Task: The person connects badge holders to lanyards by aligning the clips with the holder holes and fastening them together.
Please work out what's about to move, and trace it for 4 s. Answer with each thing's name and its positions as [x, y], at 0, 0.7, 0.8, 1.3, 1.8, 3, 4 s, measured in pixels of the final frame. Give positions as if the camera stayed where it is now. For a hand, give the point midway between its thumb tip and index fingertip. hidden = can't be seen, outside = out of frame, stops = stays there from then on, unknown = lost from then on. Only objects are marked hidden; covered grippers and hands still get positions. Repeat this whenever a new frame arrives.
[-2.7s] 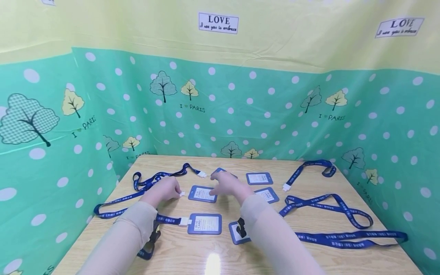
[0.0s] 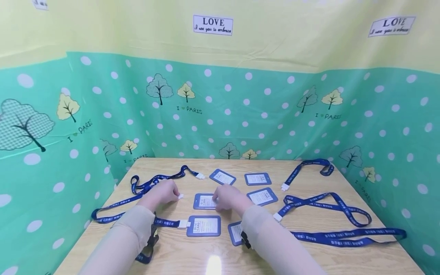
blue lanyard with white clip: [120, 208] [120, 209] [120, 209] [126, 206] [129, 206] stops
left hand: [175, 200] [175, 202] [175, 202] [181, 204] [186, 205] stops

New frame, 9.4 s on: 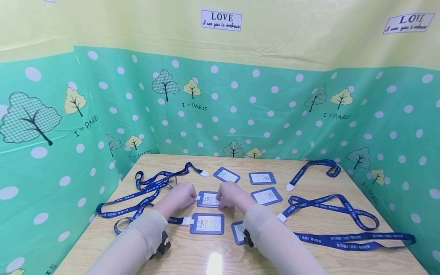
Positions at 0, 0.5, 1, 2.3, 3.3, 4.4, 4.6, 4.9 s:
left hand: [193, 202] [193, 203] [192, 204] [199, 182] [204, 153] [204, 155] [203, 157] [204, 161]
right hand: [214, 206] [214, 207] [214, 208] [217, 181] [233, 142] [233, 151] [233, 154] [232, 158]

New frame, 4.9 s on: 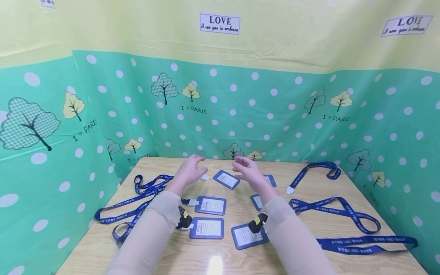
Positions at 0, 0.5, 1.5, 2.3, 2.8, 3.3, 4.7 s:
left hand: [203, 164] [203, 171] [202, 180] [199, 185] [198, 190] [195, 192] [196, 188]
right hand: [232, 161] [228, 169] [225, 177] [224, 179] [222, 183] stops

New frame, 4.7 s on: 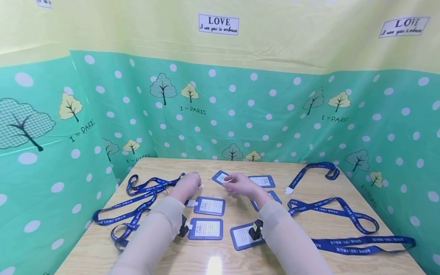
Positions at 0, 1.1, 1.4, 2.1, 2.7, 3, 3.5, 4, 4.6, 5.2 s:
right hand: [221, 183] [223, 161] [224, 158] [226, 171] [226, 180] [226, 185] [227, 187] [228, 187] [229, 191] [229, 195]

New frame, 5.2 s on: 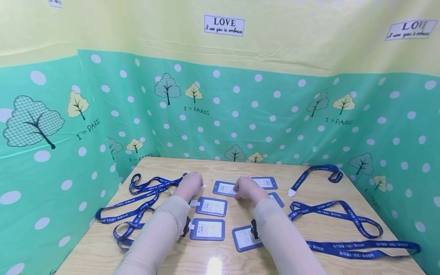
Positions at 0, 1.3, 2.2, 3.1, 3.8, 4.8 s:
blue badge holder with white card: [227, 189] [226, 190] [222, 190] [219, 190] stops
right hand: [231, 196] [232, 197] [226, 197] [224, 196] stops

